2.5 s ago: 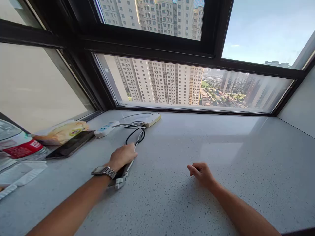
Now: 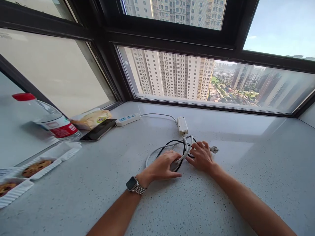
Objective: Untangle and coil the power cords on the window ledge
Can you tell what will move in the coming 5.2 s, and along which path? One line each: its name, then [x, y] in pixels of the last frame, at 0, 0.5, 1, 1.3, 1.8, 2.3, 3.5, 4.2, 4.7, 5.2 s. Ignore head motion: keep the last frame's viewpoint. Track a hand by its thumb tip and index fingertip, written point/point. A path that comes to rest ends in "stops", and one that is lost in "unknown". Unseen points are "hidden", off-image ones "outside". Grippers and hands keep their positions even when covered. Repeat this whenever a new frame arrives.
cream power strip with black cord: [183, 125] [183, 127] [183, 130] [183, 128] [189, 131] [190, 135] stops
left hand: [182, 174]/[180, 162] [174, 152]/[173, 150] [171, 153]/[166, 151] [182, 154]/[175, 160] [188, 160]/[183, 164] [168, 143]/[171, 144] [159, 138]/[160, 138] [176, 143]/[176, 145] [171, 143]/[168, 146] [152, 147]/[159, 150]
right hand: [187, 156]/[190, 154] [204, 144]/[205, 148] [212, 139]/[213, 145] [198, 148]/[202, 136] [200, 136]/[202, 140] [197, 147]/[202, 139] [204, 159]/[204, 152] [195, 158]/[199, 152] [182, 176]/[191, 167] [197, 160]/[204, 168]

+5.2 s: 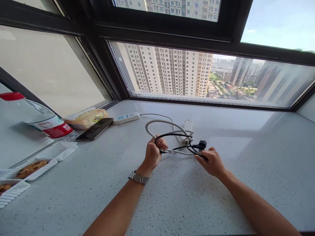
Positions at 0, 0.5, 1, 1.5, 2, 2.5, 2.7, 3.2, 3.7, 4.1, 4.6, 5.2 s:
cream power strip with black cord: [187, 132] [186, 137] [188, 135] [184, 134] [187, 138] [182, 134] [180, 136] [181, 138] [180, 136] stops
left hand: [149, 145]/[157, 147] [145, 129]/[148, 146] [151, 134]/[151, 150] [129, 133]/[138, 147] [141, 128]/[147, 144] [128, 138]/[140, 148] [118, 139]/[132, 147] [132, 134]/[142, 145] [146, 129]/[152, 135] [163, 135]/[161, 144] [176, 147]/[179, 150] [180, 145]/[185, 144]
right hand: [196, 156]/[203, 164] [212, 144]/[215, 148] [216, 137]/[212, 140] [214, 137]/[213, 140] [215, 138]/[216, 142] [208, 141]/[211, 147] [207, 144]/[210, 150] [210, 145]/[210, 142] [198, 156]/[201, 149] [202, 169]/[201, 150] [204, 149]/[205, 148] [204, 155]/[203, 145]

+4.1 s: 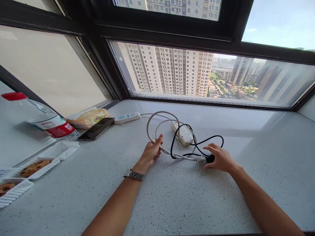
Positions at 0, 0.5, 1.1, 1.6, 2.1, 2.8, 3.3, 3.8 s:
cream power strip with black cord: [183, 134] [182, 134] [181, 134] [183, 134] [183, 134] [184, 132] [183, 131] [188, 129]
left hand: [164, 134]/[162, 143] [177, 147]/[179, 149] [180, 145]/[186, 144] [172, 139]/[175, 138] [177, 142]/[176, 144] [176, 140]/[180, 141] [167, 134]/[172, 138] [158, 134]/[160, 143]
right hand: [203, 169]/[202, 149] [205, 148]/[205, 148] [204, 154]/[204, 145] [203, 152]/[204, 143] [206, 149]/[206, 143] [188, 153]/[191, 151] [190, 151]/[186, 152] [213, 143]/[210, 144]

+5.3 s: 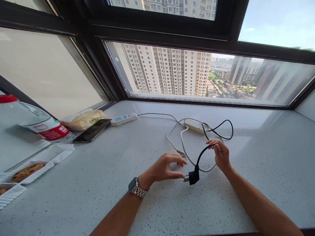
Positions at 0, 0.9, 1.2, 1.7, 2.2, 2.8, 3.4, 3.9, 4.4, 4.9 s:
cream power strip with black cord: [196, 127] [197, 127] [197, 128] [197, 128] [197, 128] [231, 133] [223, 136] [222, 134] [224, 131] [254, 136]
left hand: [185, 176]/[185, 167] [166, 148]/[159, 153] [154, 144]/[149, 150] [163, 147]/[157, 152] [164, 147]/[159, 152] [164, 145]/[166, 145] [192, 173]/[196, 163] [156, 127]/[154, 124] [148, 126]/[146, 127] [146, 125]/[144, 127]
right hand: [216, 144]/[212, 150] [276, 140]/[268, 144] [277, 142]/[269, 144] [225, 136]/[224, 138] [199, 134]/[205, 131] [231, 138]/[238, 133] [218, 144]/[218, 138] [218, 142]/[219, 140] [226, 140]/[225, 136] [268, 139]/[268, 139]

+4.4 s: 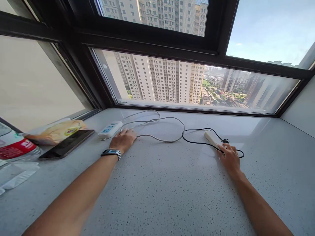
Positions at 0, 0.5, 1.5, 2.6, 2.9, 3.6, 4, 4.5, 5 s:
cream power strip with black cord: [216, 141] [245, 145] [258, 145] [254, 148] [250, 150] [229, 160] [255, 162] [255, 172] [255, 174]
left hand: [136, 137]/[134, 138] [133, 136]/[131, 138] [187, 141]/[188, 138] [161, 138]/[164, 140] [165, 140]/[164, 148] [174, 144]/[170, 154] [150, 137]/[150, 151] [144, 136]/[147, 148] [153, 138]/[156, 142]
right hand: [218, 150]/[218, 145] [259, 147]/[259, 148] [197, 138]/[197, 142] [202, 170]/[207, 171] [221, 147]/[226, 157] [193, 163]/[197, 166] [224, 145]/[228, 142] [211, 162]/[215, 167] [208, 159]/[213, 167]

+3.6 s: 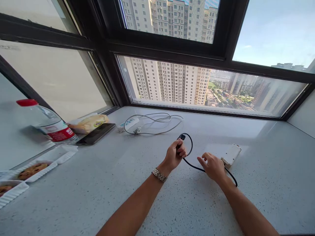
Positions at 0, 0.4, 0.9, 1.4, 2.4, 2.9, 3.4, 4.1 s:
cream power strip with black cord: [231, 155] [255, 159] [255, 167] [255, 169] [244, 184] [235, 188] [212, 189] [197, 186]
left hand: [182, 138]/[178, 147] [162, 131]/[161, 143] [157, 131]/[159, 140] [164, 132]/[167, 136] [197, 154]/[190, 163] [194, 149]/[193, 158] [182, 141]/[177, 156] [175, 147]/[177, 141]
right hand: [198, 157]/[201, 161] [227, 143]/[231, 141] [215, 159]/[218, 163] [212, 155]/[216, 163] [215, 149]/[209, 148] [200, 163]/[194, 161] [193, 197]/[191, 181] [199, 200]/[200, 186]

